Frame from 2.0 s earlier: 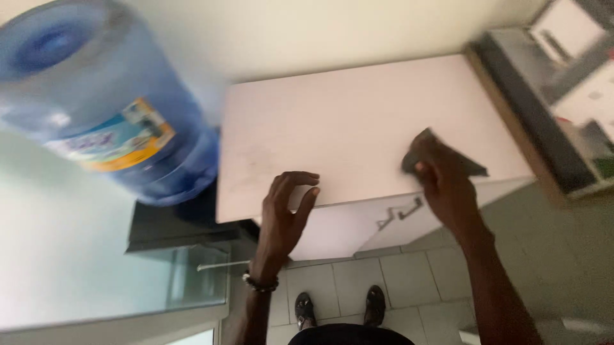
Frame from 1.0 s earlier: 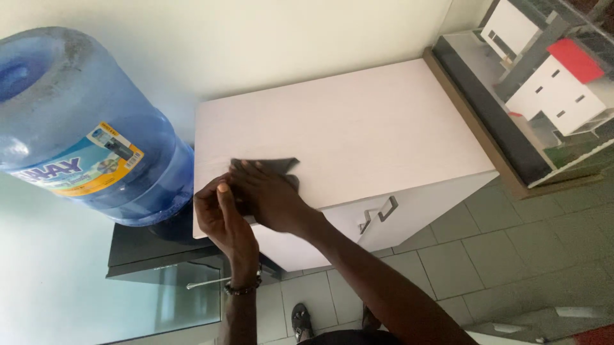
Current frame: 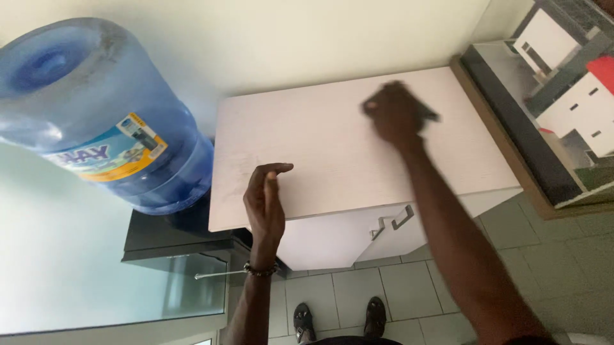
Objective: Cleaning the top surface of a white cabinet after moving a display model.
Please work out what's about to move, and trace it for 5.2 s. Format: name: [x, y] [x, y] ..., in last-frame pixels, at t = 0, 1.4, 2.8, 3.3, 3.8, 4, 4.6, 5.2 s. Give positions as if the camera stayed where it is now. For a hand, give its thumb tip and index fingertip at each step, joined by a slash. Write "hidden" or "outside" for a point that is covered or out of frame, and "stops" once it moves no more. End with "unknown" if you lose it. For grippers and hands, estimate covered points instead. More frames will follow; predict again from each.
dark gray cleaning cloth: [401, 105] [247, 115] [229, 158] [287, 103] [414, 84] [430, 85] [471, 147] [469, 242]
left hand: [271, 171]/[287, 167] [229, 178]/[211, 170] [235, 183]/[214, 173] [274, 177]/[258, 168] [274, 177]/[262, 169] [277, 177]/[264, 169] [277, 176]/[266, 167] [409, 254]/[393, 217]
right hand: [376, 109]/[382, 113] [228, 122]/[234, 102] [211, 192]/[201, 178] [266, 114]/[268, 116] [390, 85]/[390, 86] [411, 80]/[424, 69] [445, 143]/[464, 132] [469, 242]/[469, 236]

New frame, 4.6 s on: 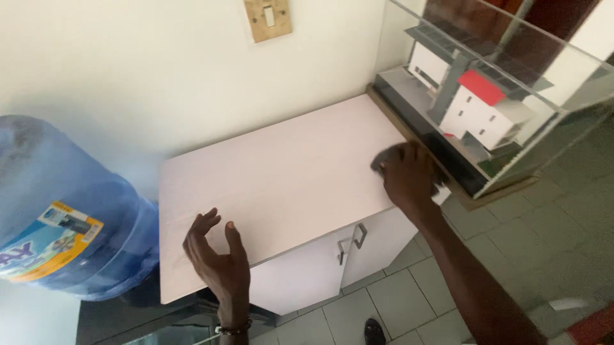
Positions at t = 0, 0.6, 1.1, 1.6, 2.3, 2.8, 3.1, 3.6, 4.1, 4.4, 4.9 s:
dark gray cleaning cloth: [405, 163] [420, 250] [432, 284] [469, 267] [471, 258] [417, 273] [366, 286] [332, 277] [329, 240] [327, 245] [261, 239]
house model in clear display case: [472, 98] [472, 98] [472, 98] [472, 98] [468, 106] [436, 123] [401, 124] [382, 127] [385, 121] [385, 120] [339, 128]
left hand: [230, 226]/[217, 219] [365, 275]/[343, 242] [447, 244]/[443, 245] [468, 220]/[455, 201] [472, 217]/[441, 194] [411, 228]/[387, 212] [372, 248]/[331, 224] [354, 249]/[321, 217] [355, 244]/[319, 211] [344, 243]/[313, 216] [269, 245]/[257, 221]
right hand: [383, 163]/[396, 151] [419, 250]/[420, 244] [506, 238]/[499, 233] [544, 164]/[524, 163] [522, 170]/[505, 173] [472, 200]/[459, 189] [423, 218]/[425, 195] [367, 236]/[378, 204] [448, 141]/[465, 105] [440, 144]/[458, 102] [416, 156]/[423, 145]

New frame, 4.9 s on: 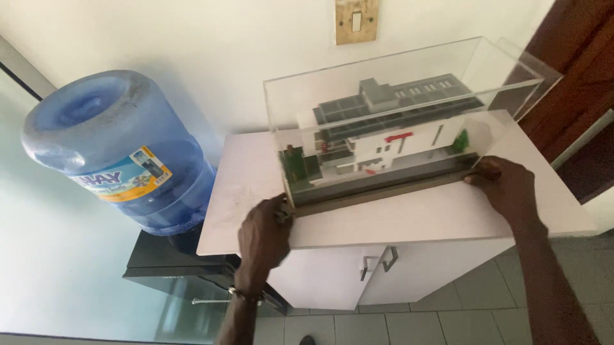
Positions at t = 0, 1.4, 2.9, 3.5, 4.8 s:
dark gray cleaning cloth: [283, 211] [235, 166] [234, 163] [237, 163] [402, 257]
house model in clear display case: [389, 129] [321, 103] [318, 100] stops
left hand: [289, 218]/[285, 193] [239, 167]/[235, 156] [240, 165]/[235, 156] [241, 165]/[237, 156] [392, 229]/[406, 211]
right hand: [464, 179]/[477, 169] [422, 140]/[425, 122] [421, 132]/[421, 125] [414, 150]/[417, 153] [424, 263]/[427, 225]

